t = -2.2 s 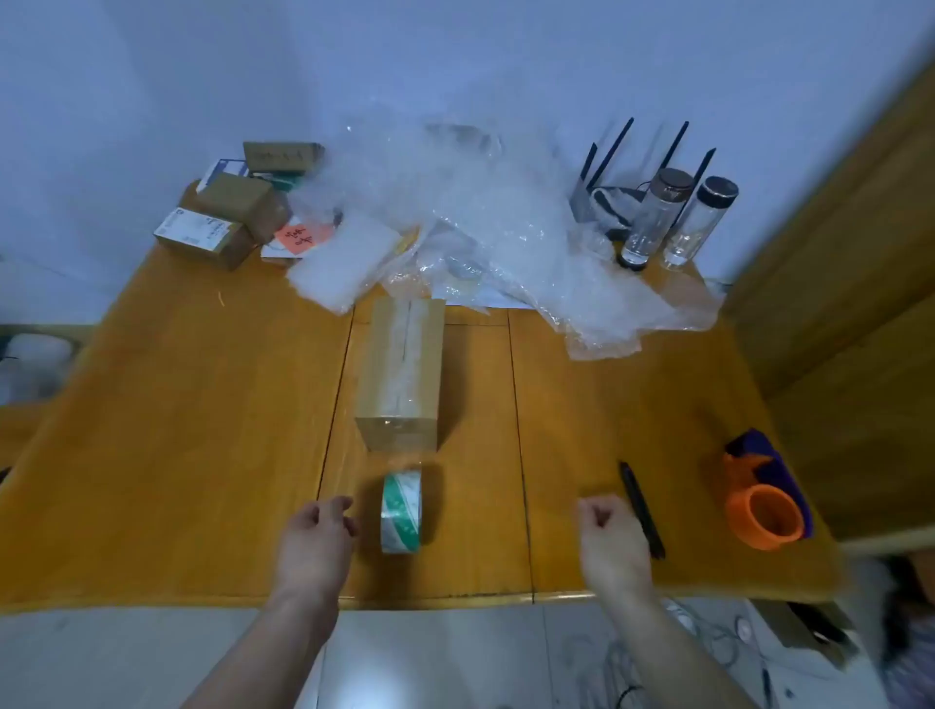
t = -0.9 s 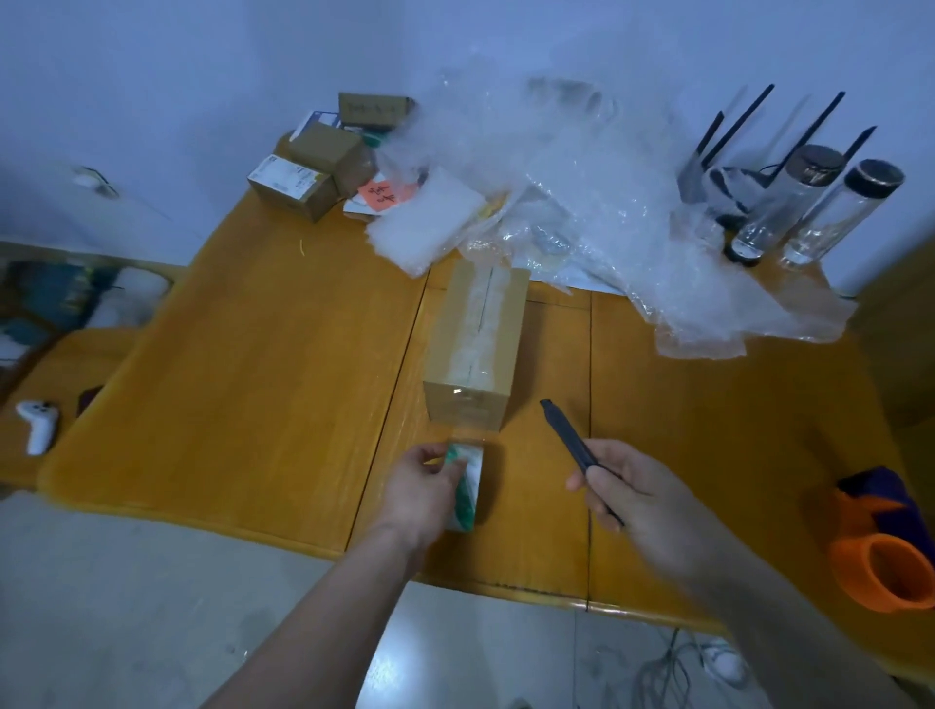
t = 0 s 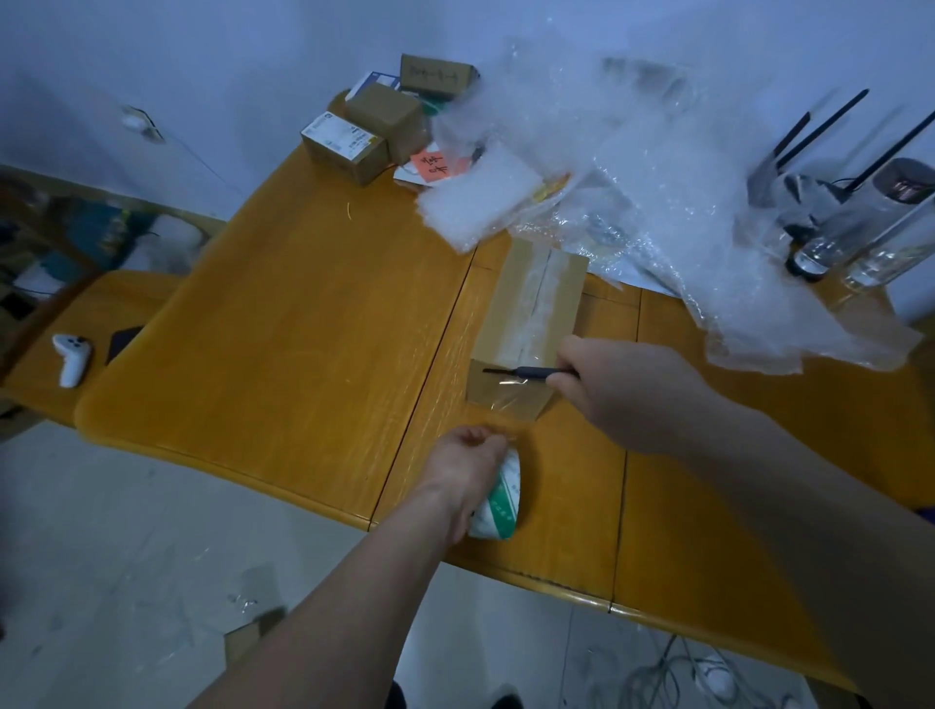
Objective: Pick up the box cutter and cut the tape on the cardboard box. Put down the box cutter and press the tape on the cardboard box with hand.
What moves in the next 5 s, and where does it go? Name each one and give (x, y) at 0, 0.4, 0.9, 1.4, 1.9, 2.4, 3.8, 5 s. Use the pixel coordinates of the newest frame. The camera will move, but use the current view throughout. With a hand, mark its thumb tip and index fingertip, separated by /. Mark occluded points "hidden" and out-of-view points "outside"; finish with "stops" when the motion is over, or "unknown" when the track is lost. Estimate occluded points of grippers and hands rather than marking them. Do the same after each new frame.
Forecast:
black box cutter: (552, 374) (544, 388) (545, 398) (539, 408) (532, 407) (537, 416) (751, 573) (728, 620)
clear tape roll with green core: (498, 496) (497, 494) (499, 496) (503, 494) (504, 493) (502, 496) (488, 515) (491, 526)
left hand: (507, 436)/(499, 435) (500, 429)/(508, 440) (504, 430)/(510, 443) (506, 433)/(513, 442) (505, 431)/(512, 439) (502, 437)/(513, 442) (488, 450)/(498, 457) (490, 463)/(502, 475)
right hand: (549, 369)/(572, 382) (550, 380)/(554, 390) (547, 386)/(553, 383) (559, 395)/(558, 398) (571, 415)/(571, 426) (572, 404)/(578, 430) (762, 561)/(772, 566) (509, 370)/(518, 333)

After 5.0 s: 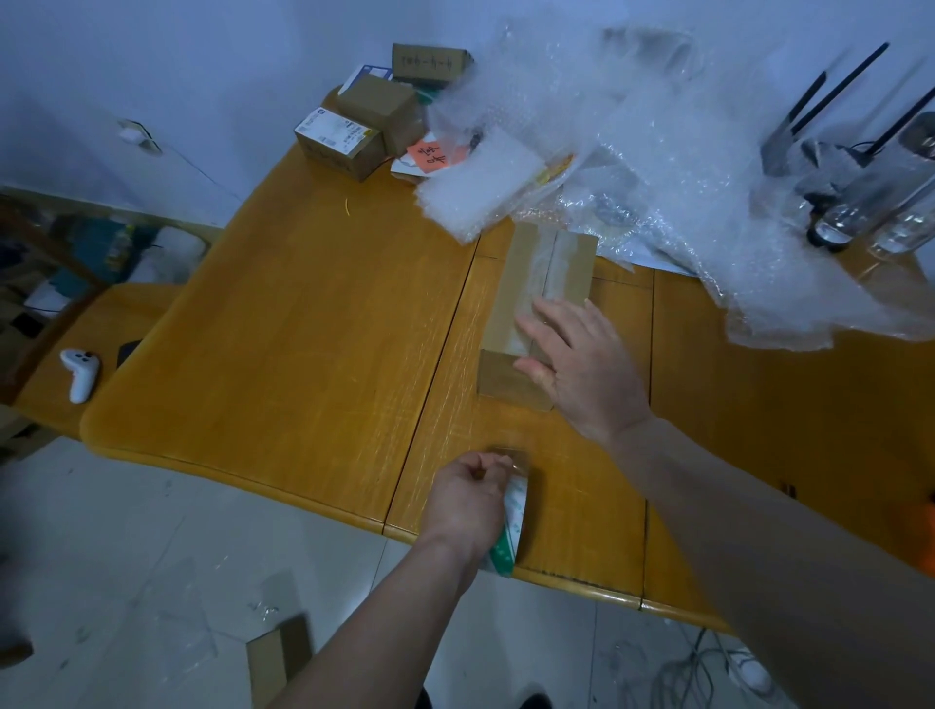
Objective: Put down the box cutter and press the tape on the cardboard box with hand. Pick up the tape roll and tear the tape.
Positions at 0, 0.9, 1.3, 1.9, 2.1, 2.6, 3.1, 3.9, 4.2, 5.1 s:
clear tape roll with green core: (510, 523) (507, 526) (507, 525) (508, 523) (510, 523) (508, 523) (508, 523) (678, 410) hidden hidden
left hand: (505, 457)/(519, 469) (504, 458)/(518, 470) (505, 455)/(519, 468) (506, 453)/(521, 464) (507, 455)/(520, 468) (506, 455)/(519, 468) (505, 457)/(520, 468) (669, 227)/(715, 286) unknown
right hand: (521, 359)/(529, 320) (506, 402)/(532, 314) (518, 377)/(533, 313) (534, 392)/(529, 314) (520, 371)/(530, 313) (495, 359)/(535, 322) (527, 369)/(528, 315) outside unknown

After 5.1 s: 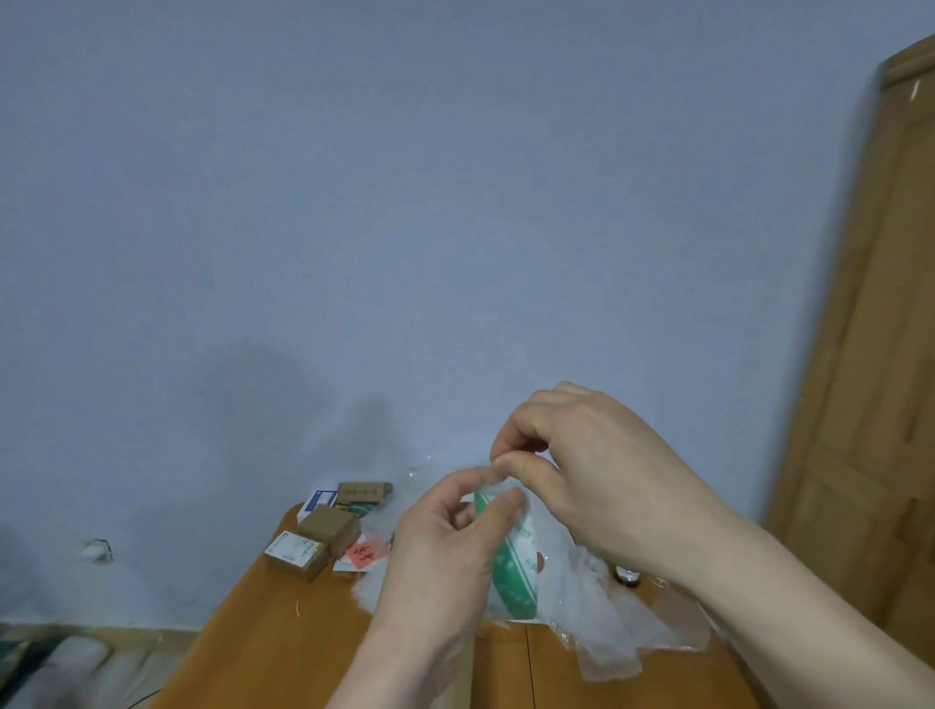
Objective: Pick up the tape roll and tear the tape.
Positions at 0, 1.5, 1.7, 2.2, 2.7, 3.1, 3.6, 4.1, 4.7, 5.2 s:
clear tape roll with green core: (510, 553) (501, 563) (502, 560) (502, 555) (490, 533) (465, 506) (459, 511) (456, 508) (469, 543) (500, 600)
left hand: (523, 487)/(517, 467) (506, 480)/(523, 487) (494, 476)/(517, 483) (494, 471)/(519, 485) (507, 461)/(518, 474) (498, 469)/(509, 475) (491, 489)/(506, 495) (491, 492)/(510, 489) (484, 489)/(492, 504) (519, 514)/(532, 531)
right hand: (500, 445)/(497, 462) (485, 491)/(498, 504) (475, 488)/(495, 493) (470, 468)/(483, 463) (462, 479)/(482, 449) (462, 468)/(491, 459) (482, 485)/(515, 465) (453, 519)/(507, 469) (558, 388)/(554, 391) (573, 467)/(508, 445)

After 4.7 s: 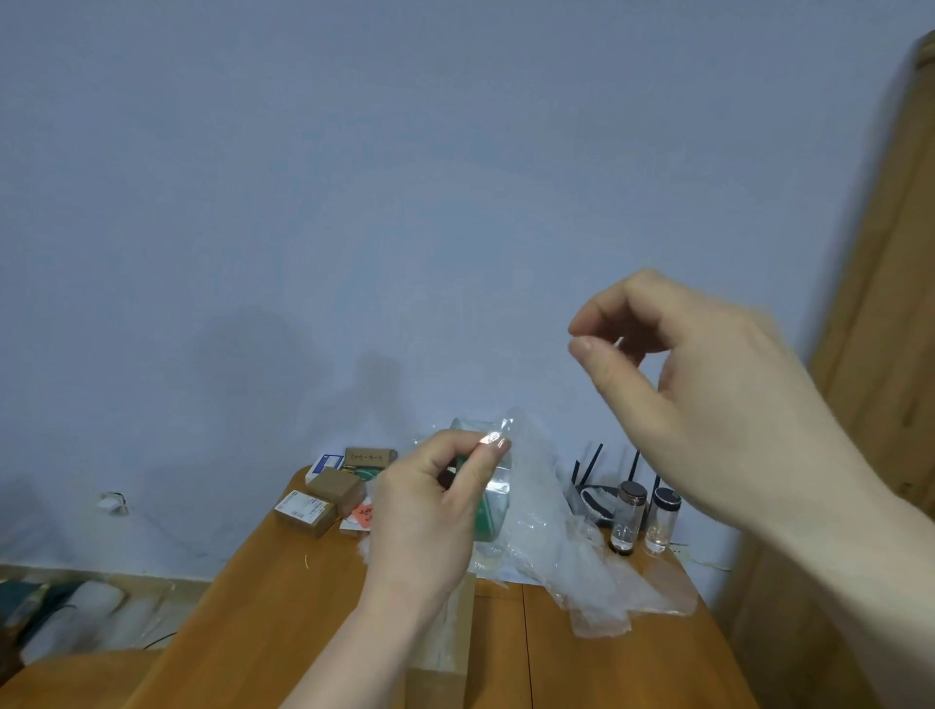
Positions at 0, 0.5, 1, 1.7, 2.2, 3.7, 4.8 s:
clear tape roll with green core: (486, 487) (517, 535) (523, 543) (522, 521) (522, 516) (569, 560) (683, 660)
left hand: (501, 439)/(509, 453) (536, 459)/(546, 477) (547, 469)/(554, 482) (549, 482)/(557, 480) (548, 476)/(554, 478) (585, 511)/(595, 513) (654, 593)/(655, 600)
right hand: (582, 340)/(578, 343) (588, 419)/(529, 395) (556, 447)/(543, 437) (578, 441)/(577, 426) (575, 471)/(548, 415) (582, 462)/(566, 470) (658, 571)/(653, 579)

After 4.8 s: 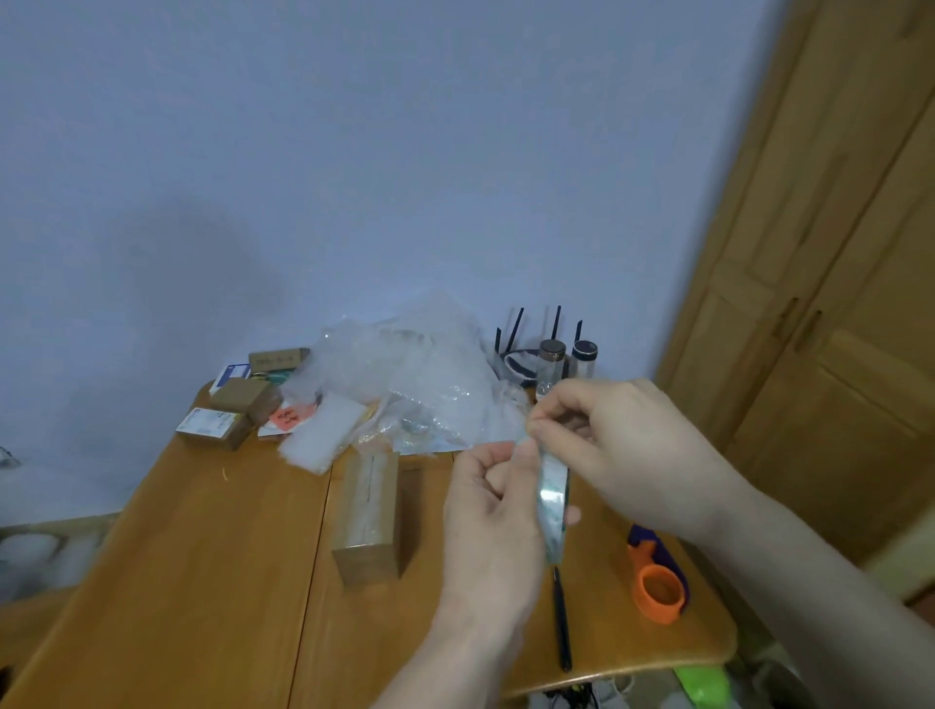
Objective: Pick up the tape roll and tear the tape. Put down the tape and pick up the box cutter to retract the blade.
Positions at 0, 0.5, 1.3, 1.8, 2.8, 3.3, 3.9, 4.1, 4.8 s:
black box cutter: (561, 620) (561, 620) (561, 620) (571, 596) (553, 591) (542, 552) (495, 454) (466, 422) (390, 304)
clear tape roll with green core: (551, 504) (586, 497) (611, 572) (613, 582) stops
left hand: (529, 441)/(534, 447) (581, 479)/(547, 447) (599, 598)/(614, 589) (569, 620)/(558, 623) (541, 604)/(560, 613) (529, 565)/(550, 568) (491, 469)/(501, 453) (468, 459)/(475, 423) (406, 370)/(416, 306)
right hand: (532, 418)/(530, 426) (626, 453)/(629, 440) (609, 596)/(601, 584) (616, 640)/(605, 619) (554, 614)/(554, 609) (540, 576)/(537, 565) (494, 471)/(480, 459) (467, 439)/(456, 426) (407, 282)/(396, 309)

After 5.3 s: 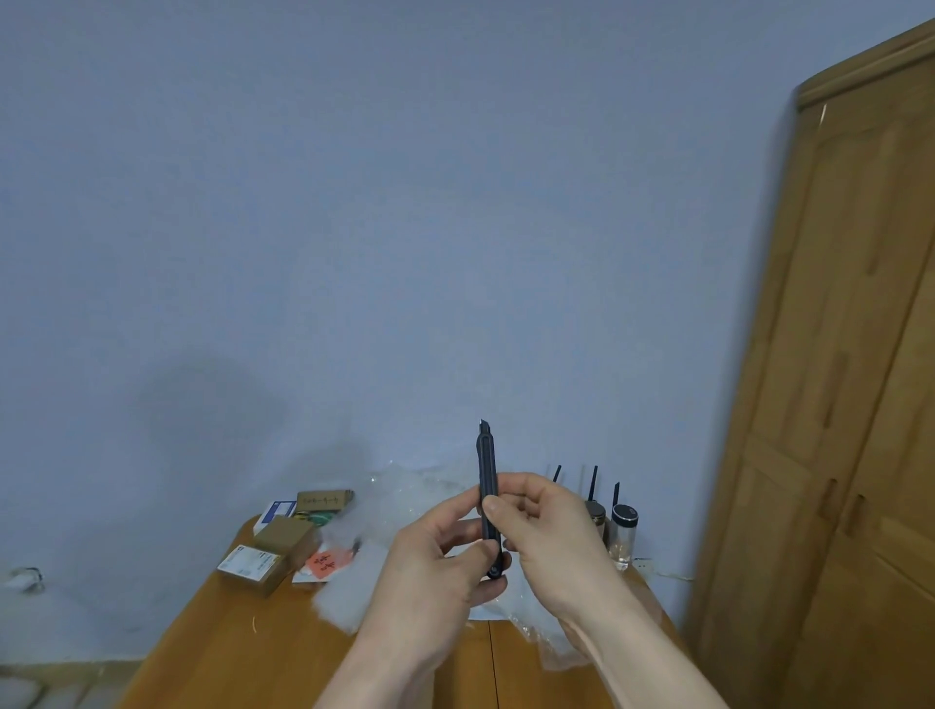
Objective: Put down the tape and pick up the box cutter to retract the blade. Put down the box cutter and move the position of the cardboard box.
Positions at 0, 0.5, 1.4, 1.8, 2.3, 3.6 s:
black box cutter: (489, 497) (491, 499) (534, 610) outside outside outside
left hand: (492, 548)/(495, 486) (495, 549)/(506, 494) (520, 665)/(535, 635) outside outside (360, 705)/outside
right hand: (490, 503)/(481, 488) (494, 522)/(482, 495) (524, 638)/(525, 633) outside outside outside

